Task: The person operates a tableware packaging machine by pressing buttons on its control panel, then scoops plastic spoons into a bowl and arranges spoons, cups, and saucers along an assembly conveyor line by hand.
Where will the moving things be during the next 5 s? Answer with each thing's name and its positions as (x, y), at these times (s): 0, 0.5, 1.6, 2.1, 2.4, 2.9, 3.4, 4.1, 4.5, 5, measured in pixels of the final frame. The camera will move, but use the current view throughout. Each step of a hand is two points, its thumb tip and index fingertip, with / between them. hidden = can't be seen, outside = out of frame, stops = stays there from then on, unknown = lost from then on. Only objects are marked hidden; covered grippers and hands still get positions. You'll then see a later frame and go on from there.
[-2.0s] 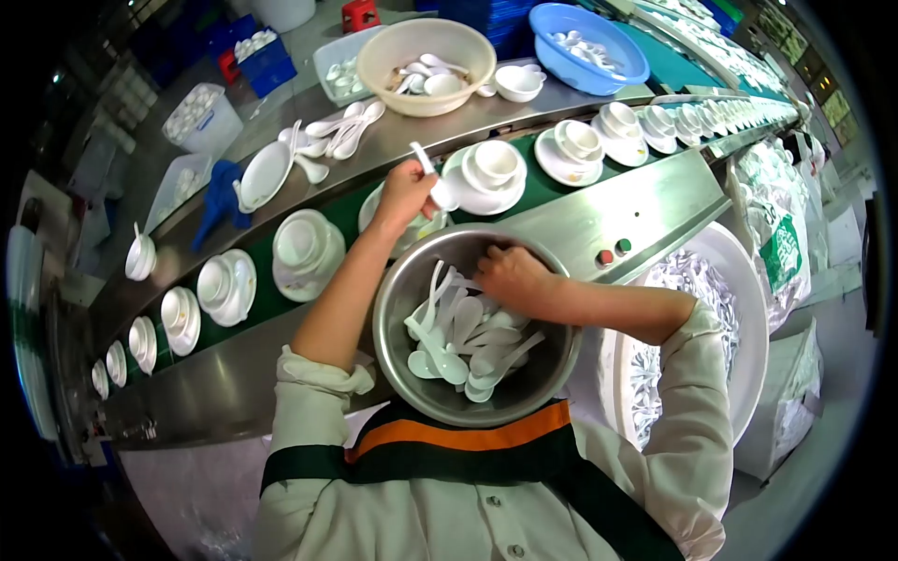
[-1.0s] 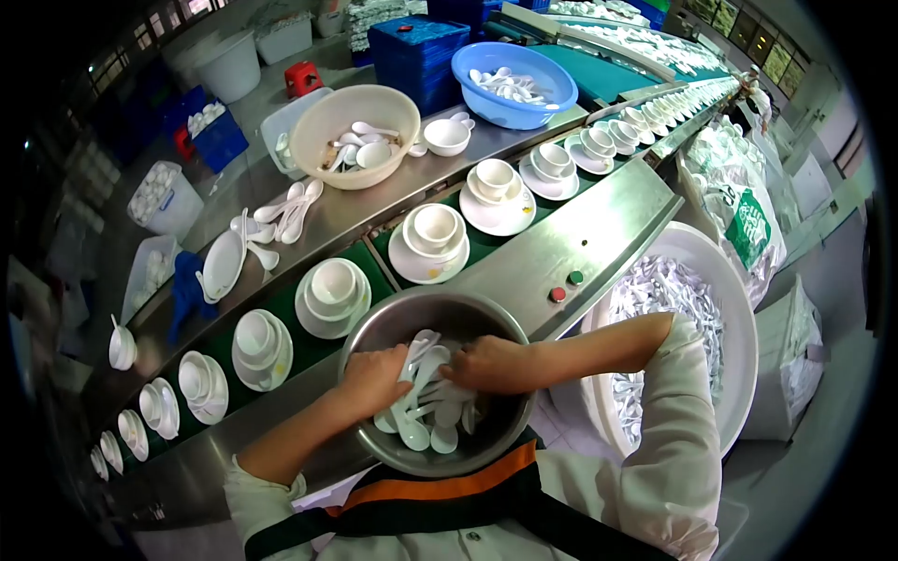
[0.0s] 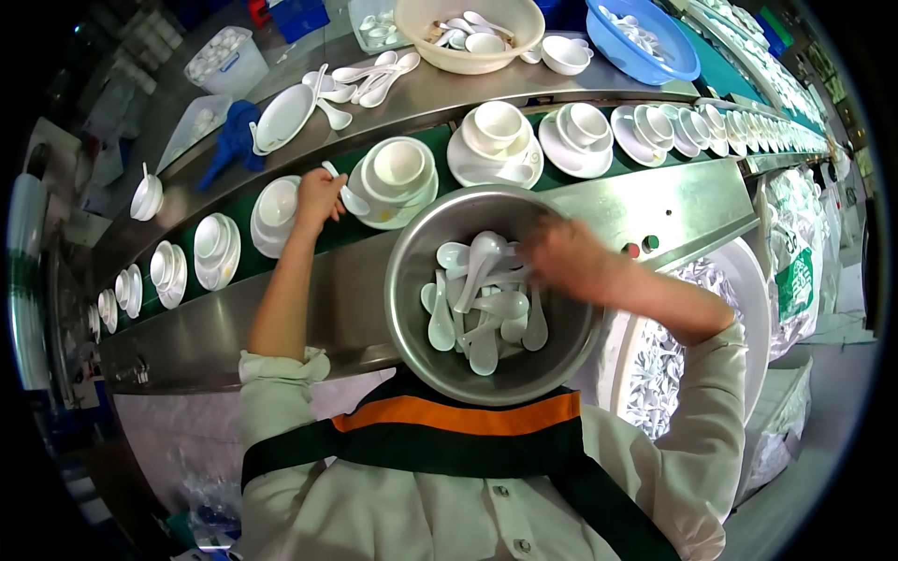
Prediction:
stainless steel bowl: (494, 295) (494, 295) (494, 295) (494, 295) (491, 294) (508, 287) (529, 278) stops
white plastic spoon: (347, 192) (300, 210) hidden hidden hidden hidden hidden hidden hidden hidden
white plastic spoon: hidden hidden hidden (475, 262) (632, 115) (608, 145) (594, 150) hidden hidden hidden
white plastic spoon: hidden hidden hidden hidden hidden hidden hidden (521, 132) (541, 142) (626, 137)
left hand: (344, 175)/(341, 188) (446, 217)/(435, 220) (469, 151)/(471, 165) (446, 154)/(439, 151) (453, 203)/(449, 198) (477, 203)/(467, 200) (518, 276)/(532, 230) (515, 148)/(518, 158) (538, 159)/(542, 168) (606, 151)/(592, 132)
right hand: (538, 261)/(530, 249) (544, 184)/(553, 183) (589, 153)/(597, 168) (517, 271)/(513, 260) (626, 143)/(629, 145) (615, 158)/(623, 159) (581, 239)/(580, 200) (591, 143)/(583, 127) (613, 138)/(608, 134) (654, 153)/(649, 137)

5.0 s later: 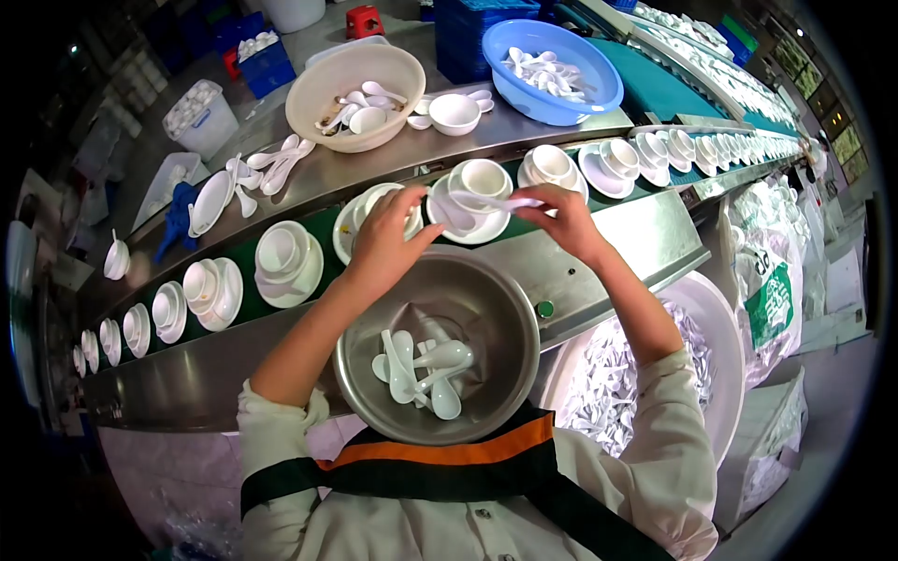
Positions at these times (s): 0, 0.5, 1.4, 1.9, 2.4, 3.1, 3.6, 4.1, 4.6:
white plastic spoon: hidden hidden (464, 316) (524, 208) hidden hidden hidden hidden hidden
white plastic spoon: hidden hidden hidden (462, 323) (500, 228) (506, 196) hidden hidden hidden
white plastic spoon: hidden hidden hidden (453, 299) (469, 202) (524, 199) hidden hidden hidden
white plastic spoon: hidden hidden (437, 366) (437, 366) (437, 366) (437, 366) (453, 354) (526, 242) (521, 204)
left hand: (441, 228)/(429, 209) (465, 320)/(461, 305) (446, 341)/(441, 320) (448, 327)/(448, 319) (481, 222)/(477, 226) (501, 198)/(506, 196) (446, 362)/(435, 353) (458, 249)/(457, 269) (410, 331)/(407, 320)
right hand: (521, 214)/(515, 197) (507, 251)/(501, 227) (487, 292)/(475, 260) (544, 218)/(538, 204) (535, 219)/(514, 208) (537, 221)/(531, 213) (520, 236)/(517, 217) (576, 225)/(572, 216) (519, 253)/(518, 215)

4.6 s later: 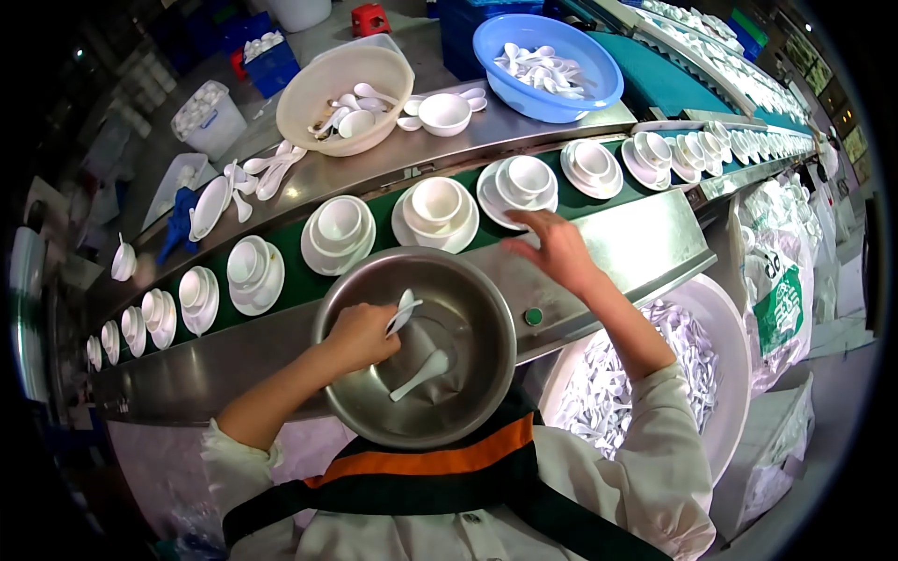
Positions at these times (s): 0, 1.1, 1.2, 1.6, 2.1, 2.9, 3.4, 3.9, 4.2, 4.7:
stainless steel bowl: (414, 348) (414, 348) (414, 348) (414, 348) (414, 348) (608, 400) (584, 405) (603, 395) (633, 415) (573, 381)
white plastic spoon: (403, 311) (442, 231) (435, 208) (477, 189) (470, 219) hidden hidden hidden hidden hidden
white plastic spoon: (421, 373) (421, 373) (409, 314) (411, 305) (559, 187) hidden hidden hidden hidden hidden
left hand: (391, 336)/(389, 325) (440, 195)/(452, 220) (424, 166)/(447, 199) (471, 162)/(474, 176) (461, 198)/(444, 204) (577, 399)/(581, 373) (607, 381)/(627, 368) (588, 378)/(588, 378) (614, 409)/(613, 411) (506, 428)/(506, 427)
right hand: (501, 259)/(499, 219) (471, 315)/(458, 284) (444, 343)/(425, 307) (444, 334)/(430, 312) (558, 209)/(561, 203) (637, 443)/(642, 431) (560, 454)/(539, 472) (607, 414)/(607, 412) (676, 442)/(690, 426) (694, 356)/(695, 343)

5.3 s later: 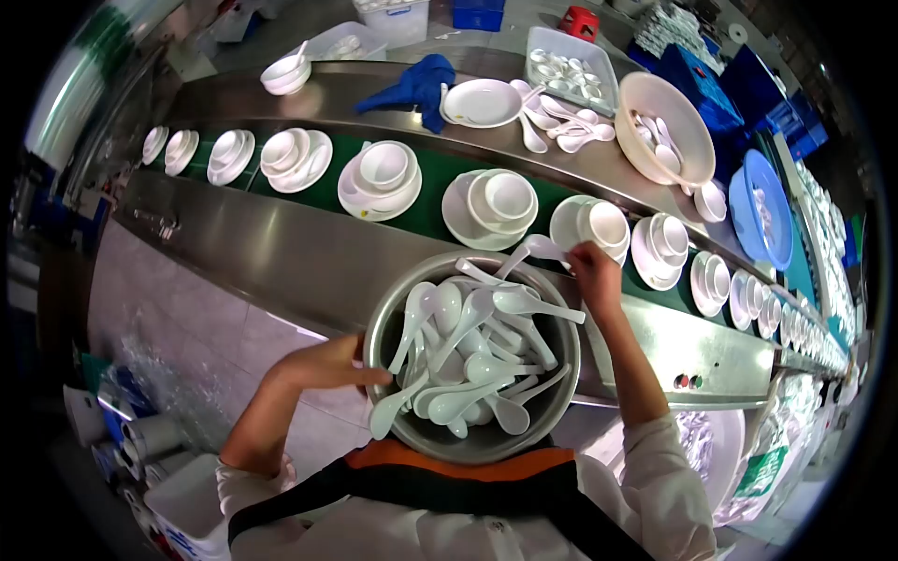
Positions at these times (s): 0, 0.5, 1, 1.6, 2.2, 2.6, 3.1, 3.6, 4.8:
stainless steel bowl: (473, 358) (463, 341) (513, 346) stops
white plastic spoon: (530, 252) (480, 230) (431, 205) hidden hidden hidden hidden hidden hidden
white plastic spoon: (533, 304) (532, 288) (537, 293) (582, 263) (525, 231) hidden hidden hidden hidden
white plastic spoon: hidden hidden (414, 300) (393, 252) (474, 241) (522, 194) hidden hidden hidden
white plastic spoon: hidden hidden hidden hidden (540, 291) (652, 287) (605, 246) (605, 246) hidden
left hand: (391, 383)/(399, 342) (404, 305)/(385, 276) (421, 314)/(410, 296) (394, 245)/(398, 243) (480, 225)/(488, 224) (514, 206)/(516, 197) (500, 226)/(505, 214) (518, 306)/(515, 293) (630, 263)/(631, 259)
right hand: (568, 261)/(573, 258) (501, 253)/(500, 238) (574, 243)/(583, 242) (610, 291)/(611, 288) (560, 303)/(564, 285) (672, 301)/(670, 303) (632, 272)/(649, 258) (642, 305)/(644, 298) (614, 304)/(615, 278)

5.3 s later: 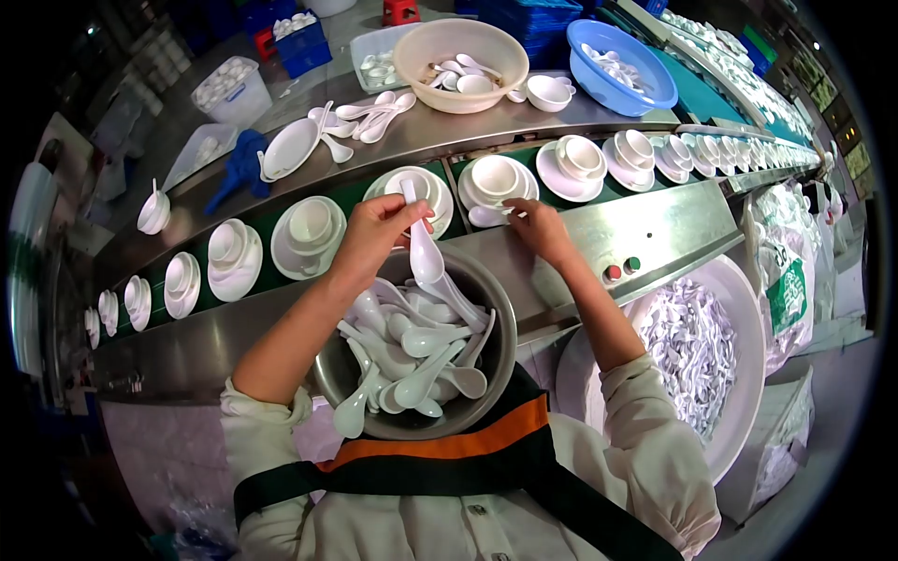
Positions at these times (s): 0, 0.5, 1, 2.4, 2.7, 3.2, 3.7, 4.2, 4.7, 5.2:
white plastic spoon: (422, 241) (377, 224) (420, 189) hidden hidden hidden hidden hidden hidden hidden
bunch of white plastic spoons: hidden hidden hidden hidden hidden (427, 278) (434, 241) (481, 189) (509, 191) (521, 187)
left hand: (424, 204)/(429, 215) (364, 185)/(378, 202) (414, 170)/(420, 179) (459, 212)/(461, 221) (487, 272)/(479, 264) (447, 253)/(448, 252) (447, 204)/(450, 209) (502, 168)/(499, 173) (525, 169)/(519, 181) (523, 148)/(532, 177)
right hand: (512, 217)/(506, 202) (494, 200)/(506, 198) (458, 285)/(462, 274) (497, 214)/(493, 208) (542, 199)/(550, 195) (487, 261)/(478, 240) (540, 184)/(541, 191) (519, 220)/(509, 217) (557, 201)/(543, 202) (577, 193)/(574, 195)

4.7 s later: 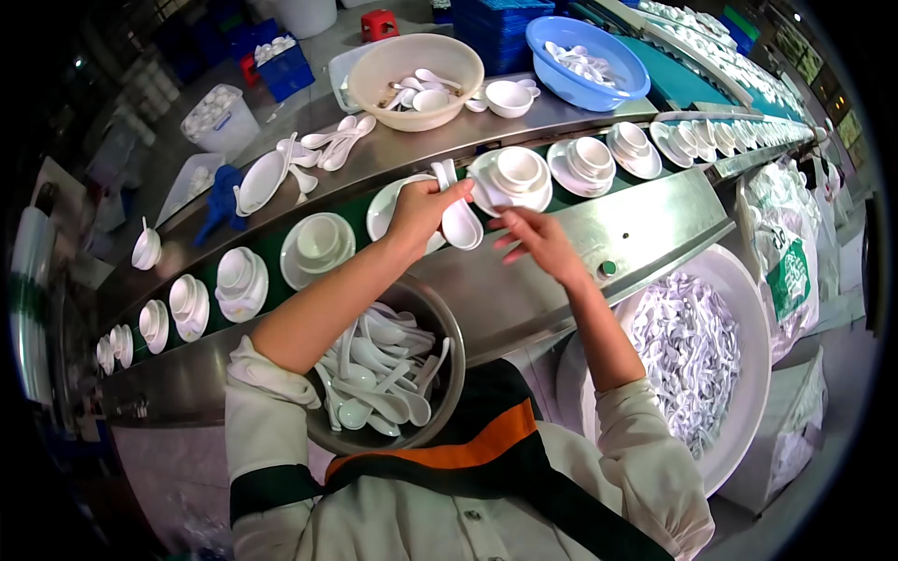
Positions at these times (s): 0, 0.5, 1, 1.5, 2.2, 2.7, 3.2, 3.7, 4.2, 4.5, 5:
stainless steel bowl: (375, 365) (375, 365) (375, 365) (385, 366) (497, 312) stops
bunch of white plastic spoons: (456, 210) (472, 204) (544, 171) hidden hidden hidden hidden hidden hidden hidden hidden
white plastic spoon: hidden hidden hidden hidden hidden (274, 318) (213, 334) (206, 327) (227, 319) (205, 313) hidden
left hand: (469, 186)/(467, 199) (468, 164)/(484, 192) (463, 171)/(462, 181) (324, 328)/(310, 294) (485, 327)/(492, 313) (251, 295)/(257, 292) (196, 326)/(205, 332) (188, 320)/(193, 325) (213, 317)/(208, 312) (196, 313)/(194, 312) (386, 285)/(355, 247)
right hand: (507, 215)/(497, 217) (542, 201)/(541, 202) (566, 183)/(559, 178) (529, 193)/(536, 176) (573, 219)/(561, 207) (491, 216)/(486, 197) (259, 304)/(256, 300) (218, 315)/(218, 319) (289, 281)/(286, 283) (338, 254)/(327, 253) (495, 106)/(488, 114)

